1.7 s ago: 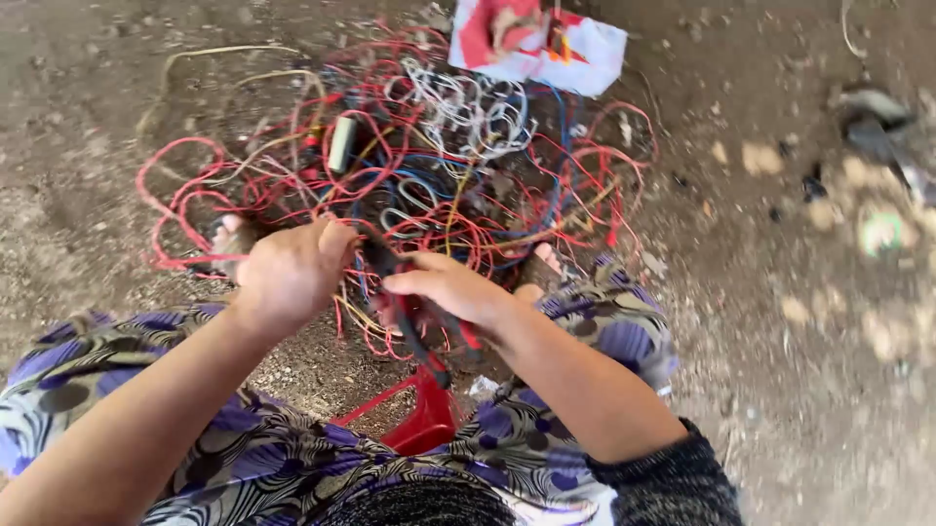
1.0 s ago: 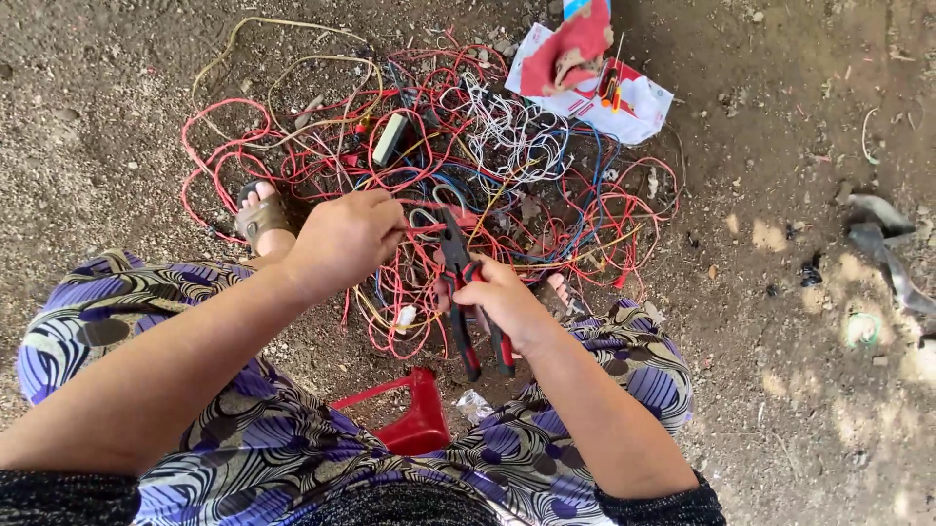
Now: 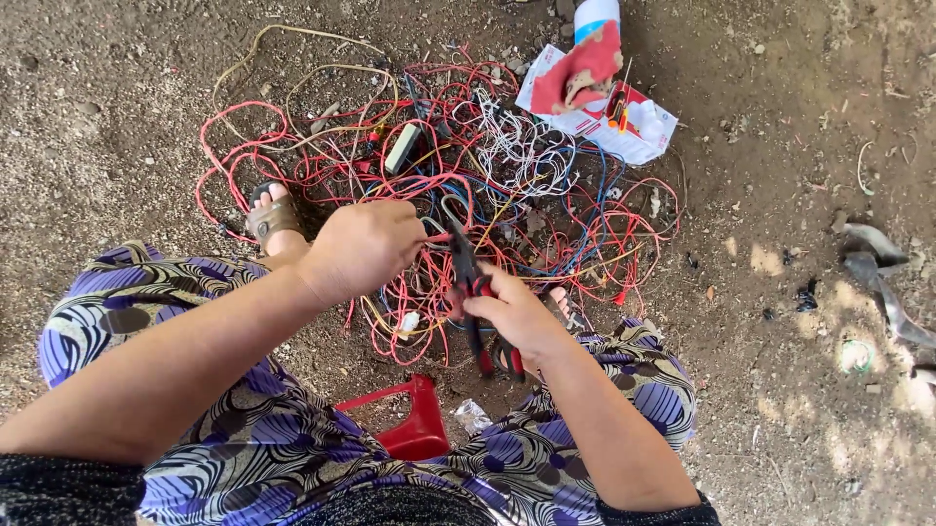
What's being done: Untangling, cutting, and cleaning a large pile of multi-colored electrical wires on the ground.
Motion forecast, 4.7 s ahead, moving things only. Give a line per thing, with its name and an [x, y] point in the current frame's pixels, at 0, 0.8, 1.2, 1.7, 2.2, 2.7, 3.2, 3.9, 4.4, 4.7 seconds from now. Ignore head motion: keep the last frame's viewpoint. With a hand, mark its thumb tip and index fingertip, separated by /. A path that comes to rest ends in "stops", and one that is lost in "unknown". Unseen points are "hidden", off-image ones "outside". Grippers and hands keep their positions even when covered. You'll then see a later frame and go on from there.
red and black pliers: [472, 285] [493, 270] [476, 287] [476, 259] [459, 278] [481, 263] [466, 271] [470, 291] [466, 270] [447, 273]
long red wire: [434, 238] [455, 239] [445, 253] [442, 247] [439, 256] [445, 251] [441, 249] [442, 241] [438, 242] [428, 256]
left hand: [422, 238]/[410, 244] [441, 260]/[444, 263] [432, 267]/[437, 263] [424, 266]/[437, 271] [430, 271]/[437, 264] [430, 267]/[435, 270] [429, 256]/[432, 250] [423, 238]/[425, 229] [424, 246]/[428, 246] [417, 265]/[427, 259]
right hand: [465, 309]/[450, 274] [491, 293]/[486, 250] [468, 308]/[459, 262] [488, 286]/[475, 235] [463, 309]/[451, 262] [483, 286]/[470, 243] [466, 304]/[459, 258] [460, 316]/[449, 273] [468, 302]/[466, 256] [460, 305]/[450, 254]

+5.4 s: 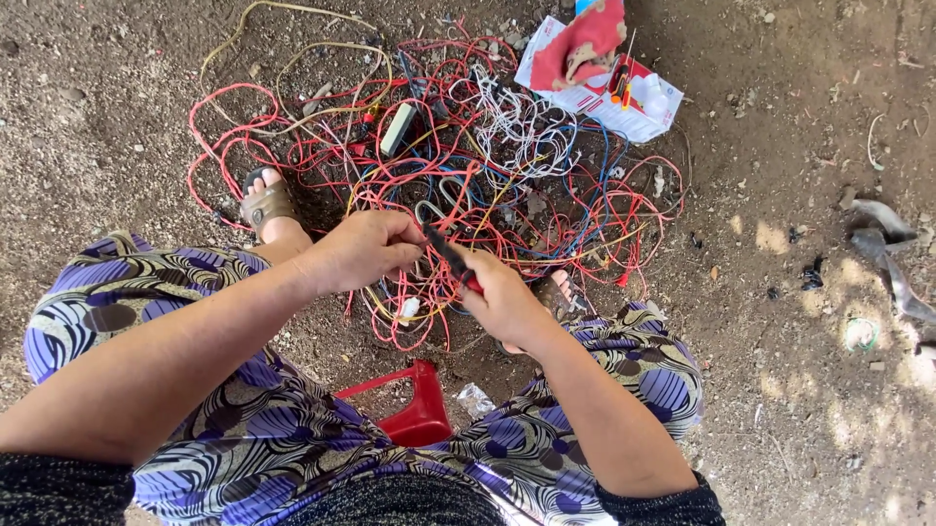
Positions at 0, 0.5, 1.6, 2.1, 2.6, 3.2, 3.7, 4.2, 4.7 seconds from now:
red and black pliers: [453, 260] [487, 262] [464, 312] [471, 295] [456, 295] [393, 388] [457, 381] [428, 420] [512, 337]
long red wire: [427, 241] [419, 260] [409, 332] [377, 335] [330, 377] [347, 435] [410, 400] [392, 313] [448, 346]
left hand: [417, 253]/[423, 248] [377, 293]/[381, 299] [383, 390]/[382, 346] [294, 407]/[302, 434] outside [344, 336]/[397, 313] [409, 201]/[384, 223] [398, 19]/[319, 65] [415, 320]/[456, 286]
right hand: [464, 297]/[455, 264] [489, 288]/[474, 250] [470, 347]/[457, 328] [478, 326]/[462, 287] [461, 321]/[439, 304] [426, 396]/[389, 369] [490, 400]/[441, 361] [461, 431]/[419, 401] [512, 361]/[488, 321]

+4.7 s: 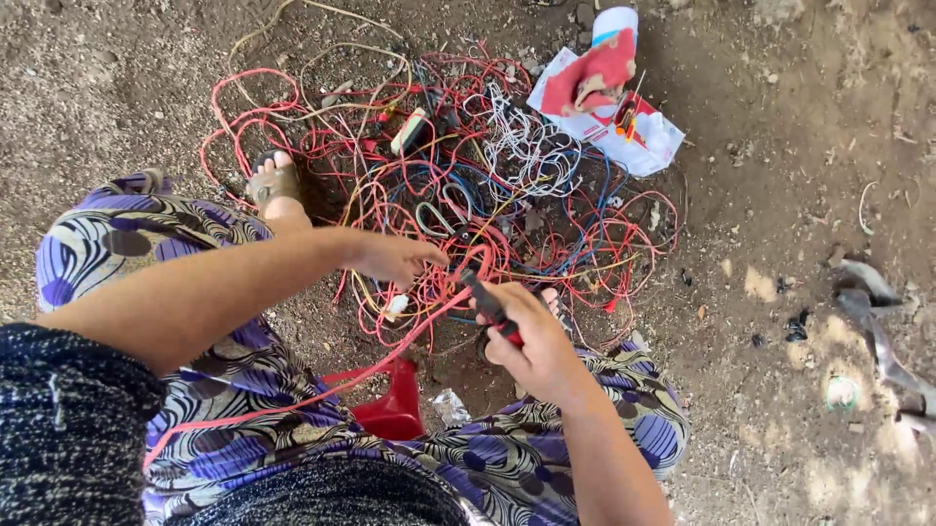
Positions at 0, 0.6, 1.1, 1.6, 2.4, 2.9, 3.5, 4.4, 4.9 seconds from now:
red and black pliers: [493, 308] [545, 279] [498, 290] [541, 268] [612, 233] [601, 293] hidden hidden hidden
long red wire: [431, 316] [471, 293] [406, 118] [444, 262] [557, 218] [495, 194] [344, 91] [385, 163] [406, 113]
left hand: [403, 289]/[446, 266] [408, 230]/[423, 235] outside [452, 187]/[472, 316] [358, 65]/outside [416, 175]/[394, 191] [339, 34]/[368, 75] [391, 117]/[410, 122] [377, 83]/[401, 108]
right hand: [491, 333]/[472, 289] [529, 299]/[519, 277] [498, 306]/[484, 264] [496, 278]/[489, 248] [625, 269]/[631, 215] [665, 342]/[626, 274] [516, 289]/[515, 272] [443, 157]/[422, 142] [531, 116]/[525, 109]

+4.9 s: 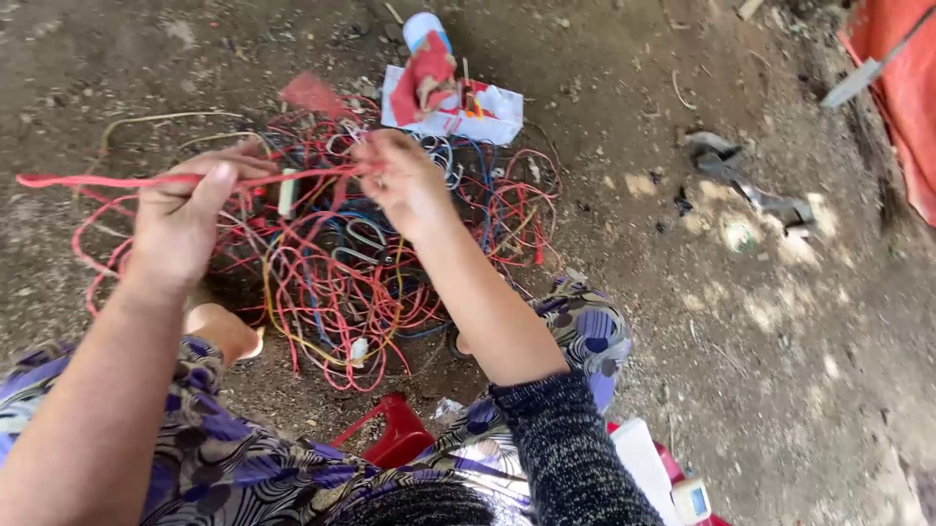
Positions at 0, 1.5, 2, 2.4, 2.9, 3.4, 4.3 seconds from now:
long red wire: [271, 178] [410, 236] [467, 236] [482, 257] [521, 217] [507, 224] [498, 211]
right hand: [376, 137]/[368, 134] [613, 154]/[614, 134] [543, 140]/[546, 126] [593, 163]/[610, 168] [527, 162]/[522, 156] [518, 182]/[514, 177] [544, 163]/[550, 145]

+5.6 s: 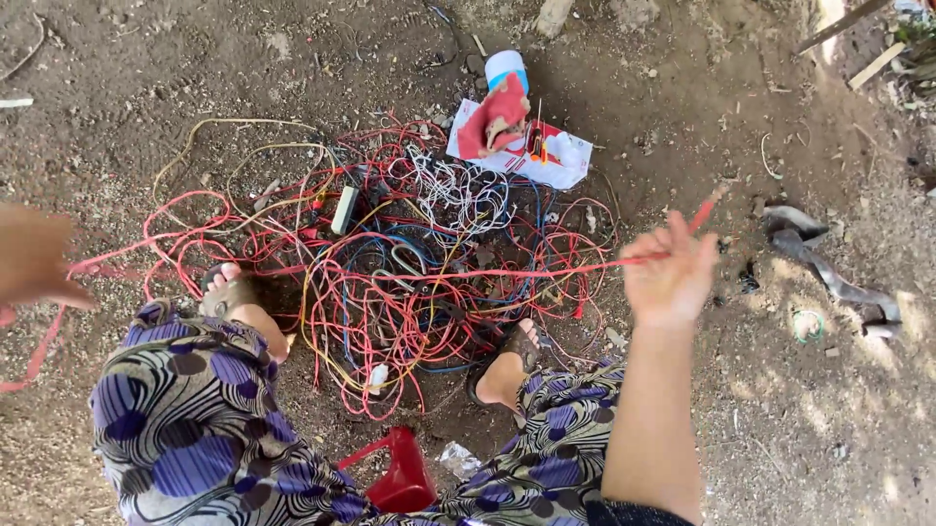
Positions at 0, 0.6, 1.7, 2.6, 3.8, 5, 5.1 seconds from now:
long red wire: [468, 273] [319, 176] [390, 196] [405, 291] [461, 313] [463, 288] [464, 287]
worn red cloth: [493, 120] [493, 120] [565, 71] [468, 279] [516, 281] [476, 276] [486, 276]
left hand: [95, 304]/[35, 294] [327, 187]/[354, 206] [391, 219]/[409, 240] [440, 299]/[423, 301] [463, 328]/[471, 319] [452, 295]/[455, 311] [451, 298]/[456, 304]
right hand: [711, 235]/[675, 218] [482, 188]/[480, 182] [587, 81]/[616, 41] [463, 282]/[468, 269] [532, 265]/[534, 258] [499, 267]/[498, 253] [507, 264]/[505, 254]

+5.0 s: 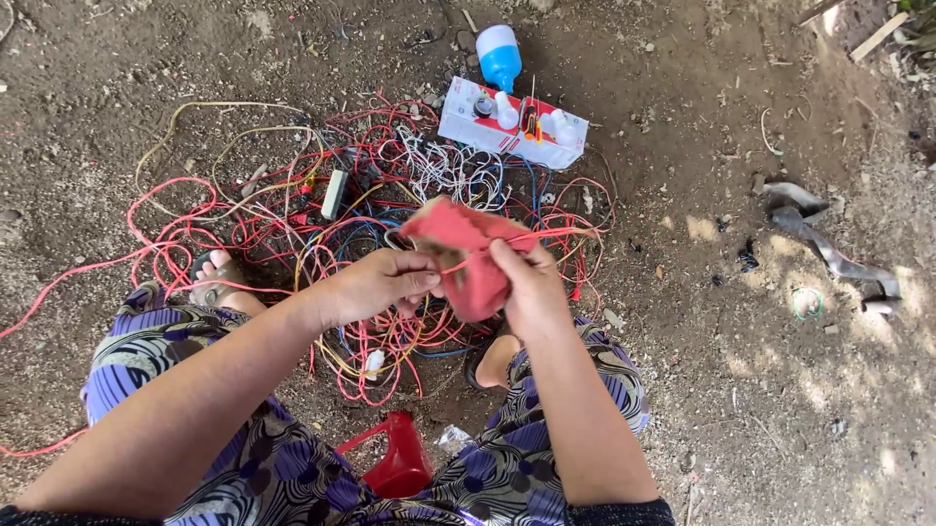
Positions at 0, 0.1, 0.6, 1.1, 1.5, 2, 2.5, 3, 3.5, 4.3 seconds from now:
long red wire: [453, 267] [454, 267] [453, 269] [459, 271] [454, 270] [452, 261] [451, 267] [445, 277] [441, 288] [436, 256]
worn red cloth: [468, 256] [479, 256] [448, 275] [462, 305] [464, 267] [448, 274] [448, 289] [483, 258] [440, 285] [443, 255]
left hand: [442, 275]/[445, 291] [440, 278]/[446, 284] [438, 277]/[438, 290] [455, 281]/[439, 280] [440, 293]/[448, 298] [432, 273]/[441, 275] [429, 283]/[418, 290] [432, 286]/[446, 292] [432, 298]/[435, 291] [428, 267]/[441, 267]
right hand: [491, 245]/[489, 229] [499, 241]/[497, 231] [446, 273]/[436, 255] [473, 244]/[476, 258] [468, 255]/[470, 245] [459, 276]/[461, 256] [452, 253]/[450, 248] [493, 256]/[501, 245] [458, 280]/[458, 264] [423, 260]/[418, 228]

